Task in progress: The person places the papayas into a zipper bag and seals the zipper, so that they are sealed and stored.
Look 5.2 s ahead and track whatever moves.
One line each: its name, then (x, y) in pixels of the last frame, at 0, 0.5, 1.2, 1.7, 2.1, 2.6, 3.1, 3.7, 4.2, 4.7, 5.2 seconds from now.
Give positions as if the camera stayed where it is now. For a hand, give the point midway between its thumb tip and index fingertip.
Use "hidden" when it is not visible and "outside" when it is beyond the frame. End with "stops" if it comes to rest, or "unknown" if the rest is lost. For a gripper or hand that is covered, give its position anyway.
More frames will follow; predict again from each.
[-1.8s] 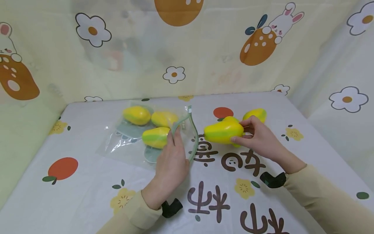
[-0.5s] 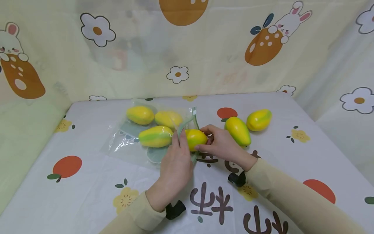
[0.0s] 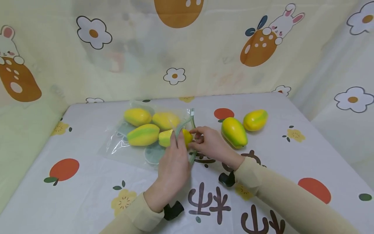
yellow-green papaya: (174, 138) (161, 144) stops
yellow-green papaya: (255, 120) (255, 120) (255, 120) (255, 120) (254, 122) (254, 121) (264, 117) (238, 121) (205, 141) (191, 146) (190, 143)
right hand: (195, 139) (203, 138) (261, 117) (263, 115) (256, 123) (253, 126) (265, 118) (250, 116) (217, 131) (202, 135) (202, 136)

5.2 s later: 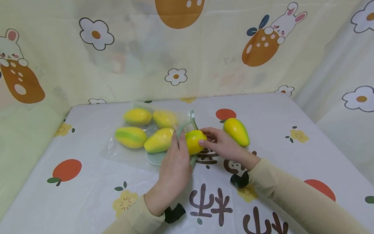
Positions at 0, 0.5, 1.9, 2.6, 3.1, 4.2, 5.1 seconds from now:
yellow-green papaya: (191, 143) (185, 152) (163, 157) stops
yellow-green papaya: (236, 132) (236, 132) (236, 132) (236, 134) (241, 134) (244, 132) (203, 145)
right hand: (204, 136) (198, 149) (250, 111) (232, 122) (240, 123) (256, 126) (211, 134)

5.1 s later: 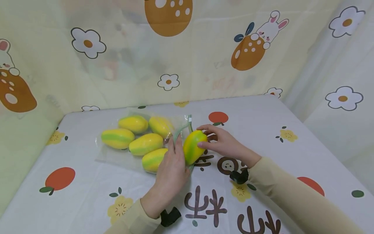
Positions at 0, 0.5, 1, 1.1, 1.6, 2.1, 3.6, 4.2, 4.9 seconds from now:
yellow-green papaya: (195, 147) (192, 148) (181, 143) (180, 143) (174, 143) (179, 139) stops
left hand: (191, 150) (192, 151) (194, 149) (194, 149) (196, 150) (194, 154) (194, 109) (198, 118) (194, 110)
right hand: (203, 136) (201, 138) (199, 142) (198, 142) (196, 148) (218, 129) (200, 117) (199, 120) (196, 123)

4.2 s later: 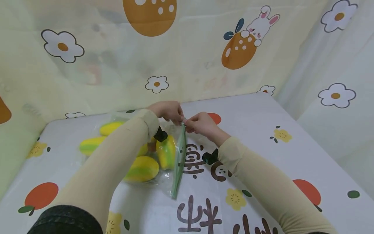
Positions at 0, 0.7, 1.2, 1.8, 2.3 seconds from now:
left hand: (189, 121) (185, 113) (181, 110) (178, 108) (183, 109)
right hand: (190, 123) (187, 127) (187, 146) (193, 179) (191, 153)

